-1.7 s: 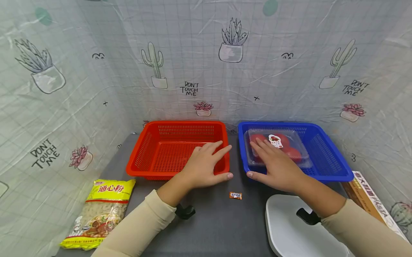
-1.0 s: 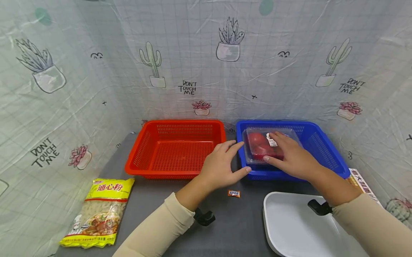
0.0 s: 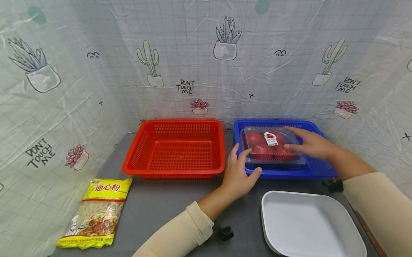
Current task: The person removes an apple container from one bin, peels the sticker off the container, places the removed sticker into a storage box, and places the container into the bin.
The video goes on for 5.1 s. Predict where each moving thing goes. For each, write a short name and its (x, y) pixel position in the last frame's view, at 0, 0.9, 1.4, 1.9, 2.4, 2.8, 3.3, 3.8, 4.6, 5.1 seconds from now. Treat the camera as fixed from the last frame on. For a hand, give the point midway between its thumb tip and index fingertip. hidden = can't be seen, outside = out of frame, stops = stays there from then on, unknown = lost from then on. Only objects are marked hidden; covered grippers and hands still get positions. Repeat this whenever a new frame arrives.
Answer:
left hand: (254, 159) (249, 159) (250, 159) (250, 159) (249, 159) (249, 159) (249, 159) (249, 159) (251, 160) (241, 159)
right hand: (284, 137) (292, 130) (292, 133) (289, 136) (288, 136) (290, 134) (290, 134) (291, 128) unknown

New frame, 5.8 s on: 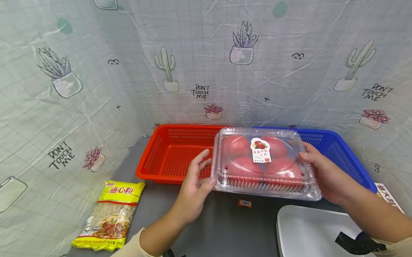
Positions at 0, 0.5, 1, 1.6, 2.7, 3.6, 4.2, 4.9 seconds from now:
clear plastic container of red fruit: (263, 161) (237, 179) (203, 202) (185, 217) (192, 224) (191, 227) stops
white fruit label sticker: (261, 151) (238, 169) (204, 191) (185, 209) (192, 218) stops
left hand: (211, 165) (188, 176) (156, 196) (138, 212) (149, 221) (150, 211) (159, 212) (165, 214)
right hand: (296, 147) (272, 167) (238, 187) (220, 199) (223, 208) (228, 208) (208, 217) (190, 212)

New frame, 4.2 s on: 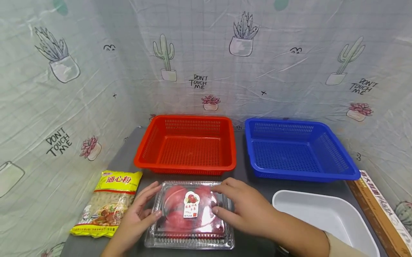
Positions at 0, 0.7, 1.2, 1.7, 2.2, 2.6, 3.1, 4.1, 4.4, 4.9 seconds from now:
white fruit label sticker: (191, 205) (191, 205) (191, 205) (191, 206) (191, 206) (192, 205) (192, 205) (192, 203) (202, 197) (293, 215)
right hand: (209, 201) (191, 198) (192, 199) (191, 199) (190, 196) (190, 194) (191, 197) (192, 195) (206, 188) (288, 209)

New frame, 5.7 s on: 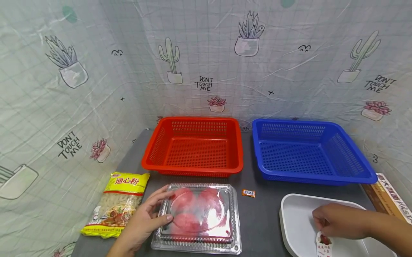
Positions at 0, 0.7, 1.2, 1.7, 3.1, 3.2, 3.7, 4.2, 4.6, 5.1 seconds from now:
right hand: (322, 233) (316, 229) (315, 224) (292, 224) (243, 197) (242, 197) (237, 197) (231, 198) (227, 201) (227, 201)

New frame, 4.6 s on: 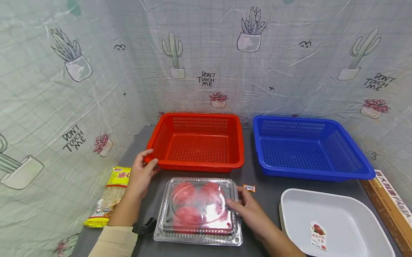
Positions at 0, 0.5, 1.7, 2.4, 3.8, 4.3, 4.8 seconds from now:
clear plastic container of red fruit: (199, 209) (199, 210) (204, 193) (201, 135) (191, 133) (190, 136) (188, 137)
right hand: (228, 195) (228, 195) (239, 176) (233, 124) (207, 118) (209, 126) (207, 132)

